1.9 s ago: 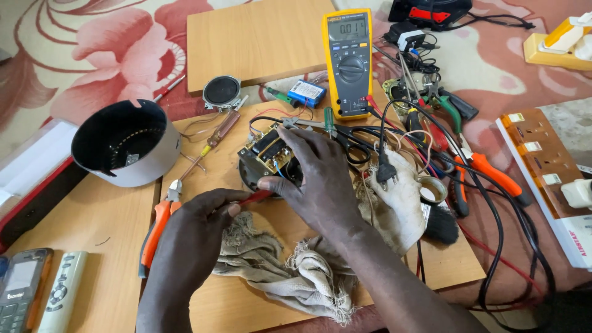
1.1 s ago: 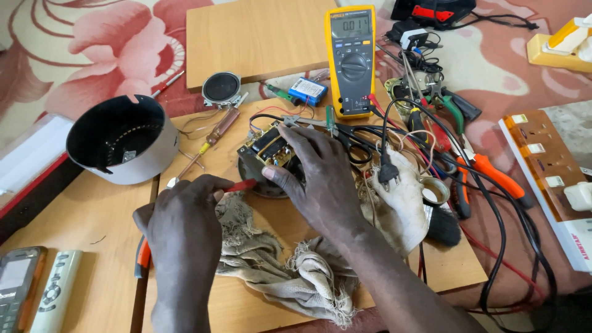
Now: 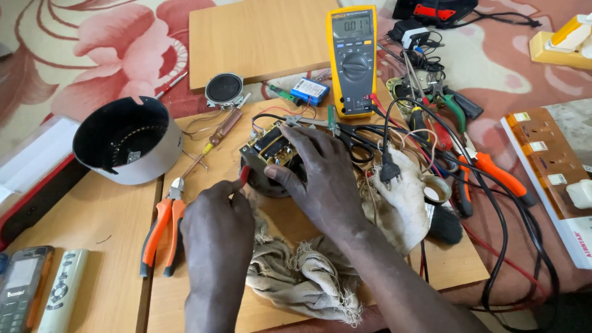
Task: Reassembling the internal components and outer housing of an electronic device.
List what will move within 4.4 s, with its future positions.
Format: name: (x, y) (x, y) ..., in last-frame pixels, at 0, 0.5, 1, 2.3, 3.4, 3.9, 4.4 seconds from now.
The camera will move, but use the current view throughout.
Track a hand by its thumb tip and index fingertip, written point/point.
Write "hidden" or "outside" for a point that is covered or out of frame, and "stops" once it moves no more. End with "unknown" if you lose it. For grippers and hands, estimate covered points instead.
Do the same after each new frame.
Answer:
red toothbrush: (242, 180) (237, 166) (238, 189) (206, 168) stops
left hand: (236, 200)/(237, 193) (234, 183)/(232, 171) (227, 205)/(230, 200) (237, 184)/(235, 171) (258, 201)/(239, 150) stops
right hand: (268, 171)/(283, 127) (269, 169)/(283, 125) (269, 169)/(283, 128) (312, 151)/(312, 118) (301, 201)/(296, 176) (298, 201)/(306, 183) (296, 200)/(307, 180)

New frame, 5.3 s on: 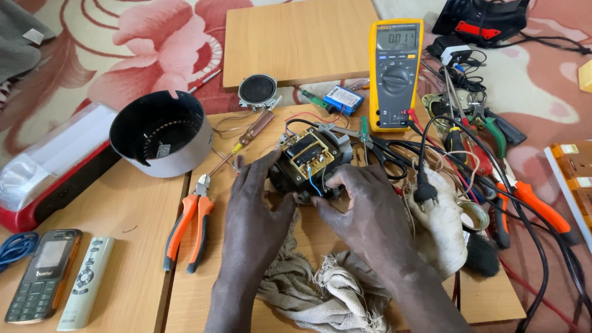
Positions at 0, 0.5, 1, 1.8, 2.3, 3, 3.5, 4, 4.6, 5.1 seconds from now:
left hand: (289, 202)/(276, 153) (292, 203)/(277, 153) (293, 203)/(277, 154) (296, 202)/(275, 152) (299, 202)/(276, 152) (299, 200)/(275, 152) (317, 201)/(276, 153) (292, 201)/(277, 148) (310, 203)/(276, 150) (313, 206)/(276, 148)
right hand: (322, 206)/(334, 190) (319, 201)/(339, 187) (311, 203)/(330, 190) (316, 200)/(328, 187) (338, 192)/(337, 175) (345, 192)/(330, 159) (352, 175)/(350, 161) (334, 200)/(330, 185) (330, 200)/(335, 194) (356, 175)/(351, 167)

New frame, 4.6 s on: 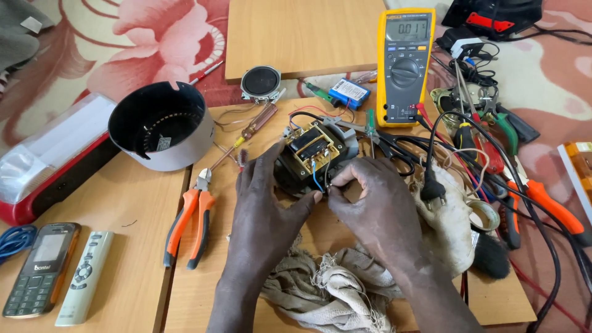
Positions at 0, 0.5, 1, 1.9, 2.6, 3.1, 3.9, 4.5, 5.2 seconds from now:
left hand: (314, 200)/(281, 145) (318, 203)/(281, 143) (322, 205)/(299, 167) (324, 201)/(274, 144) (321, 201)/(281, 146) (324, 201)/(282, 146) (324, 200)/(280, 146) (323, 204)/(282, 147) (311, 192)/(271, 148)
right hand: (335, 197)/(340, 191) (362, 172)/(357, 163) (361, 168)/(363, 156) (364, 169)/(364, 158) (364, 175)/(363, 157) (365, 178)/(357, 171) (354, 179)/(354, 169) (352, 179)/(355, 156) (350, 179)/(353, 157)

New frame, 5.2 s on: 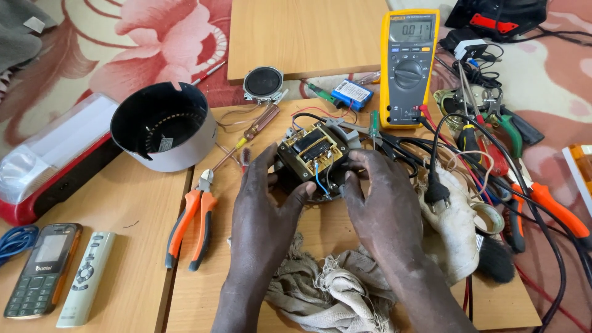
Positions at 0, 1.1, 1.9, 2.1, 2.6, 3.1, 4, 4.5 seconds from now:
left hand: (312, 193)/(272, 149) (299, 209)/(278, 142) (290, 205)/(279, 145) stops

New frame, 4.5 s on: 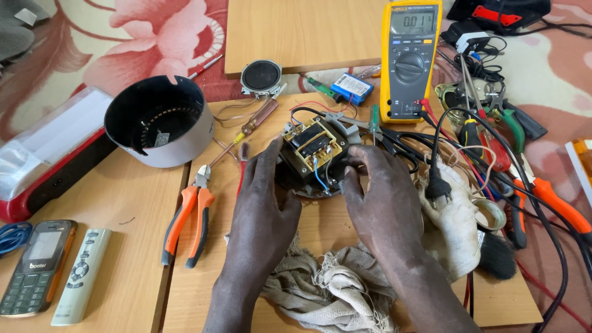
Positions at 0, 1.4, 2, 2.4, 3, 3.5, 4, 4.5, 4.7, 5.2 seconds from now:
motor assembly on round gray base: (314, 152) (314, 151) (314, 152) (314, 152) (314, 153) (313, 153) (313, 155) (314, 156) (314, 158) (316, 177)
left hand: (287, 201)/(276, 141) (289, 202)/(276, 141) (289, 203)/(276, 142) (288, 202)/(276, 142) (289, 202)/(276, 142) (298, 197)/(276, 142) (285, 201)/(273, 143) (281, 199)/(277, 151) (281, 195)/(290, 183) (275, 198)/(288, 203)
right hand: (351, 176)/(354, 153) (352, 177)/(354, 153) (351, 176)/(353, 154) (352, 178)/(353, 154) (352, 178)/(354, 154) (351, 179)/(354, 155) (351, 179)/(354, 157) (362, 178)/(355, 155) (363, 179)/(355, 157) (368, 184)/(357, 170)

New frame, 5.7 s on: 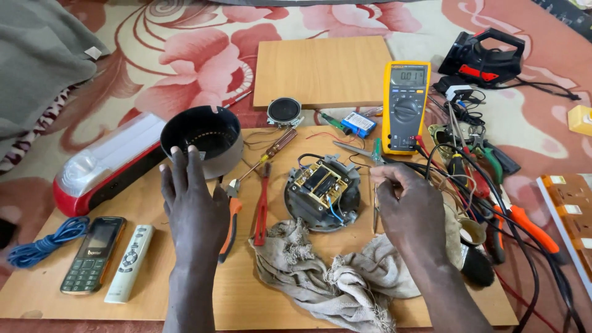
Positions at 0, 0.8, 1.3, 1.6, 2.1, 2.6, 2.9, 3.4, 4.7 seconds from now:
round black and silver housing: (202, 142) (278, 141) (336, 161) (359, 153) (405, 139) (413, 132) (409, 136) (387, 150) (400, 141)
left hand: (219, 192)/(191, 152) (270, 197)/(268, 185) (307, 223)/(310, 199) (314, 202)/(292, 171) (344, 201)/(305, 174) (312, 218)/(307, 173) (304, 214)/(297, 170) (301, 182)/(283, 154) (297, 254)/(292, 256)
right hand: (385, 186)/(373, 173) (367, 177)/(363, 164) (369, 172)/(364, 140) (397, 159)/(380, 144) (436, 155)/(420, 159) (439, 154)/(424, 146) (433, 151)/(433, 141) (422, 152)/(416, 132) (435, 152)/(421, 143)

